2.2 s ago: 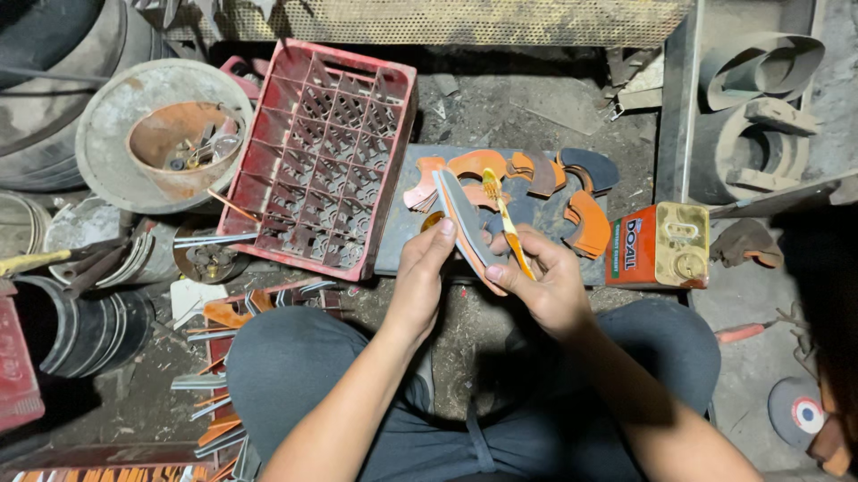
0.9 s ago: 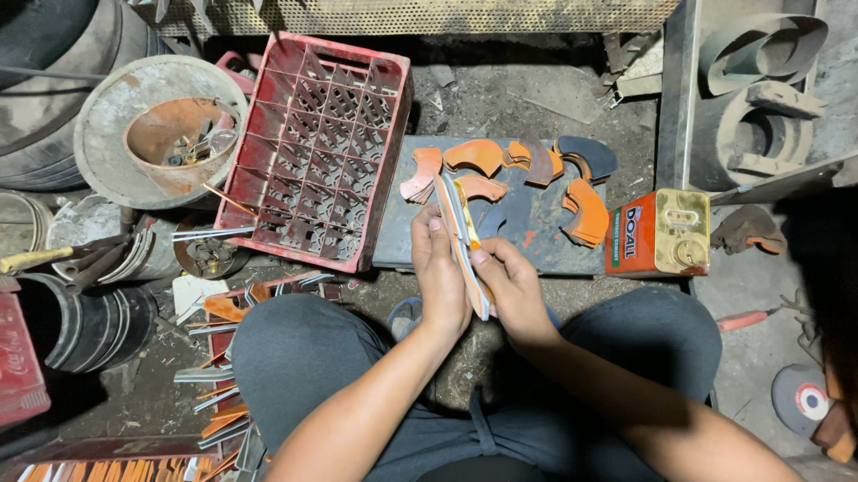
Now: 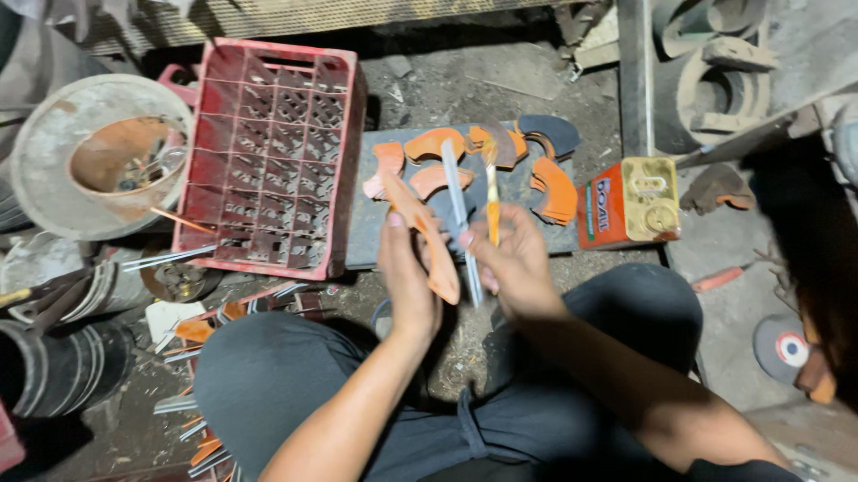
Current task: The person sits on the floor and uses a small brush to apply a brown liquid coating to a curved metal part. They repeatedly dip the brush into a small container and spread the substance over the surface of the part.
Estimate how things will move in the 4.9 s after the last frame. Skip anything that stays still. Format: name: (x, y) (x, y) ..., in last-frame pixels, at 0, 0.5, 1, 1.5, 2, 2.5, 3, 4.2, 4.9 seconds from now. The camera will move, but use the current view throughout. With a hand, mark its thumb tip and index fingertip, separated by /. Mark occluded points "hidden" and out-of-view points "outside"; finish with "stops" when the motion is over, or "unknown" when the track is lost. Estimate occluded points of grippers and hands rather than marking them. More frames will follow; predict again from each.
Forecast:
orange and white toothbrush: (492, 198) (723, 134) (702, 140) (667, 146) (494, 207) (507, 180) (508, 177) (440, 220) hidden
pale grey curved metal plates: (460, 217) (676, 135) (657, 150) (621, 163) (473, 228) (457, 268) (457, 271) (351, 231) (352, 228)
long orange curved plate: (421, 230) (495, 182) (488, 197) (494, 194) (482, 206) (469, 219) (453, 235) stops
left hand: (394, 222)/(417, 211) (504, 198)/(480, 161) (496, 215)/(477, 173) (505, 188)/(479, 171) (467, 245)/(476, 236) (462, 282)/(453, 271) (425, 299)/(454, 277) (349, 299)/(320, 262) (349, 302)/(325, 264)
right hand: (469, 238)/(486, 213) (662, 169)/(693, 150) (647, 184)/(672, 160) (617, 195)/(644, 166) (473, 254)/(485, 217) (488, 236)/(497, 192) (488, 230)/(486, 206) (475, 239)/(464, 223) (421, 233)/(417, 224)

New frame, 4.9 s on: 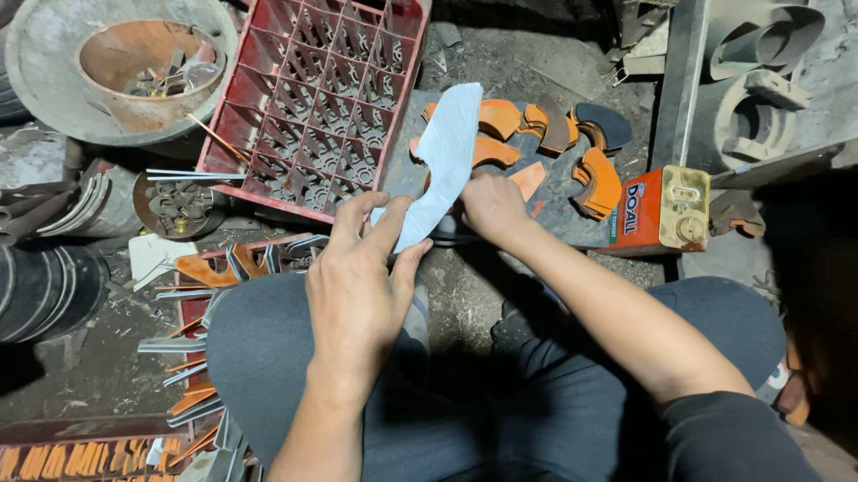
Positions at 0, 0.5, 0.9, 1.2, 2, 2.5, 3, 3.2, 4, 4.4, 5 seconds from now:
orange and white toothbrush: hidden hidden (485, 165) (481, 205) (500, 174) (502, 176) (520, 156) (474, 196) (515, 202) (506, 220) (538, 187)
pale grey curved metal plates: (446, 163) (458, 161) (453, 160) (457, 160) (362, 142) (363, 165) (377, 180) (384, 182) (446, 196) (454, 196) (457, 197)
left hand: (424, 245)/(408, 198) (437, 245)/(417, 197) (435, 242)/(414, 195) (450, 247)/(427, 203) (325, 233)/(375, 179) (344, 230)/(380, 197) (356, 232)/(391, 203) (364, 233)/(400, 205) (408, 232)/(453, 219) (414, 235)/(459, 224) (418, 240)/(463, 230)
right hand: (466, 201)/(462, 192) (470, 198)/(468, 186) (505, 203)/(506, 174) (498, 223)/(483, 196) (516, 220)/(511, 191) (527, 217)/(521, 191) (544, 216)/(537, 191) (495, 221)/(484, 201) (566, 255)/(557, 229) (567, 262)/(551, 234) (572, 243)/(570, 213)

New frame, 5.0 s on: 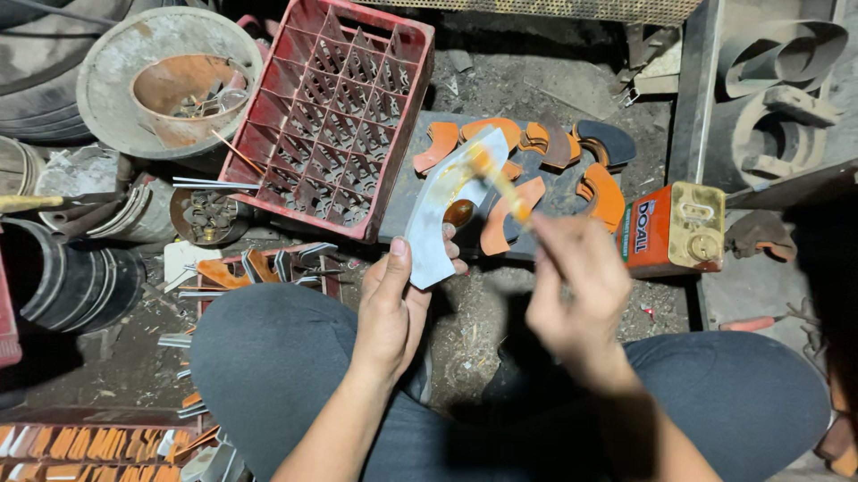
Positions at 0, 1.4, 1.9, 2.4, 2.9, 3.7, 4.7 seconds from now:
orange and white toothbrush: (505, 190) (483, 208) (498, 202) (489, 207) (524, 183) (535, 175) (486, 213)
left hand: (395, 240)/(442, 234) (385, 240)/(432, 227) (381, 241)/(427, 227) (380, 241)/(426, 229) (389, 247)/(437, 240) (394, 248)/(440, 243) (390, 245)/(432, 239)
right hand: (541, 246)/(534, 214) (529, 265)/(519, 230) (527, 257)/(520, 225) (539, 262)/(524, 231) (550, 237)/(545, 205) (557, 233)/(552, 201) (526, 263)/(519, 232)

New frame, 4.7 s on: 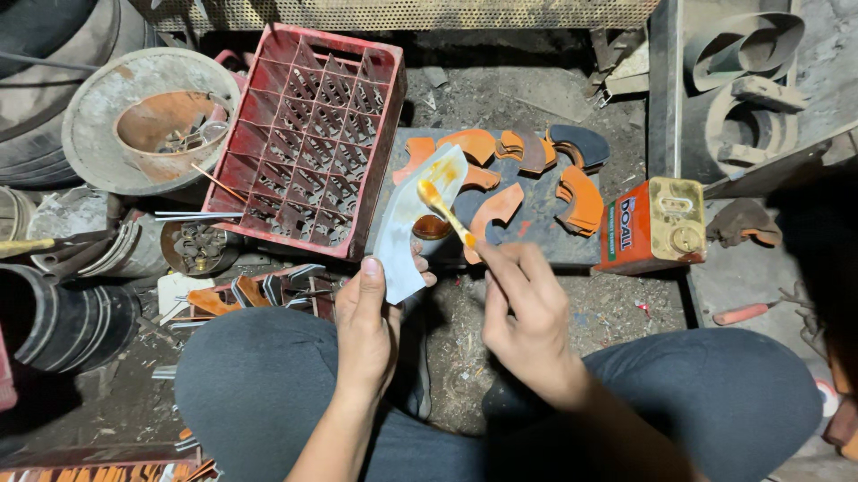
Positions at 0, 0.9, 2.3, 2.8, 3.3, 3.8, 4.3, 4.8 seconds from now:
orange and white toothbrush: (456, 224) (484, 195) (476, 210) (494, 198) (492, 199) (486, 207) (485, 228) (474, 213)
right hand: (500, 269)/(488, 239) (523, 246)/(508, 218) (514, 257)/(507, 229) (525, 247)/(518, 219) (522, 243)/(514, 219) (517, 250)/(507, 223) (525, 269)/(509, 243) (506, 257)/(494, 235)

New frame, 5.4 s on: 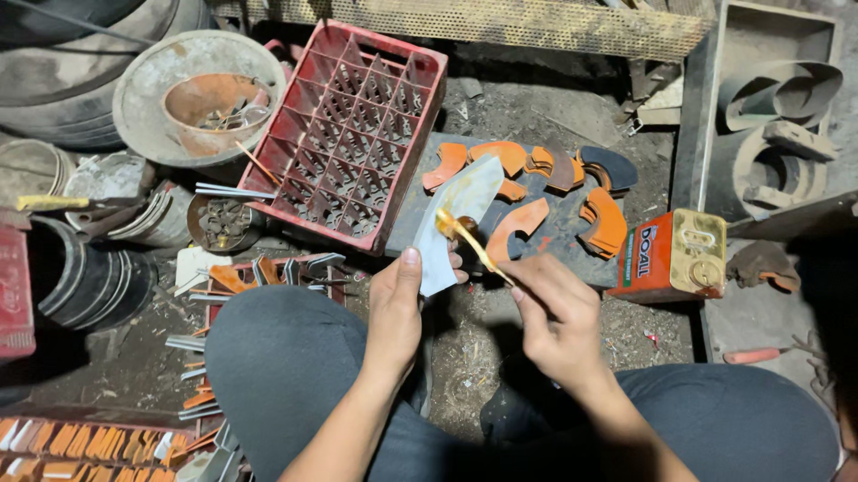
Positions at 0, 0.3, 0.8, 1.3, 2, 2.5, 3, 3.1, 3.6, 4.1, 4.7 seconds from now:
orange and white toothbrush: (476, 246) (483, 239) (470, 249) (499, 234) (477, 248) (486, 238) (607, 226) (642, 209) (546, 217) (497, 244) (499, 234)
pale grey curved metal plates: (441, 220) (444, 220) (447, 218) (449, 221) (447, 220) (446, 220) (444, 221) (448, 218) (496, 197) (481, 204) (461, 203)
left hand: (408, 249)/(450, 251) (411, 251)/(452, 253) (411, 247)/(457, 255) (413, 253)/(457, 255) (410, 249)/(455, 256) (411, 249)/(454, 252) (407, 249)/(450, 251) (426, 249)/(457, 255) (422, 262)/(453, 206) (428, 263)/(440, 214) (429, 266)/(424, 217)
right hand: (518, 285)/(506, 263) (528, 284)/(514, 259) (517, 291)/(504, 266) (534, 277)/(526, 254) (517, 288)/(503, 265) (526, 281)/(514, 257) (642, 285)/(602, 261) (675, 279)/(637, 254) (599, 278)/(590, 249) (567, 300)/(540, 258) (553, 282)/(531, 253)

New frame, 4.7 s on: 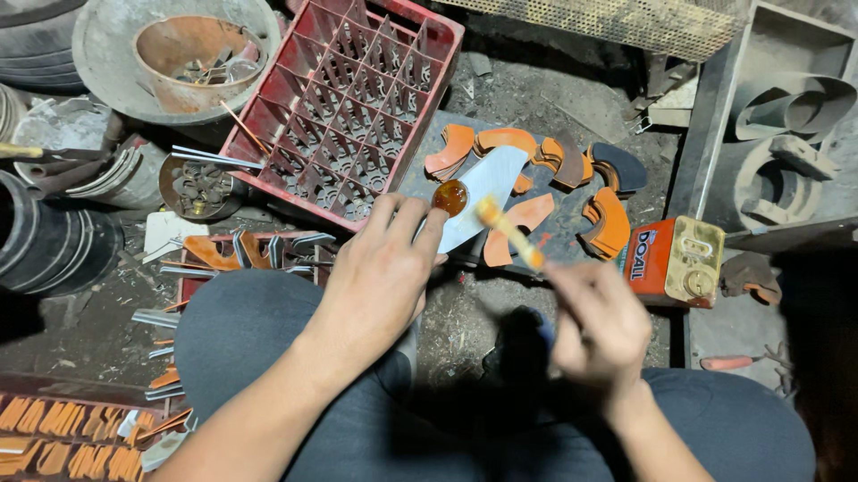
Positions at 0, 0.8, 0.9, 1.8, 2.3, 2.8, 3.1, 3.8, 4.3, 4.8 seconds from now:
orange and white toothbrush: (515, 237) (517, 247) (552, 218) (561, 221) (535, 235) (576, 227) (590, 219) (604, 211) (564, 230) (525, 245)
pale grey curved metal plates: (479, 201) (498, 214) (505, 218) (524, 233) (516, 238) (512, 233) (512, 230) (526, 242) (521, 238) (508, 241)
left hand: (438, 265)/(438, 213) (451, 267)/(442, 167) (454, 270)/(447, 172) (470, 282)/(475, 195) (468, 280)/(482, 198) (455, 281)/(471, 193) (454, 278)/(468, 192) (461, 292)/(485, 210) (461, 285)/(485, 206) (433, 285)/(487, 212)
right hand: (568, 293)/(550, 261) (571, 297)/(557, 271) (593, 287)/(582, 250) (603, 285)/(592, 253) (590, 302)/(574, 264) (612, 291)/(599, 254) (625, 279)/(620, 253) (636, 273)/(631, 247) (617, 281)/(606, 256) (581, 295)/(564, 268)

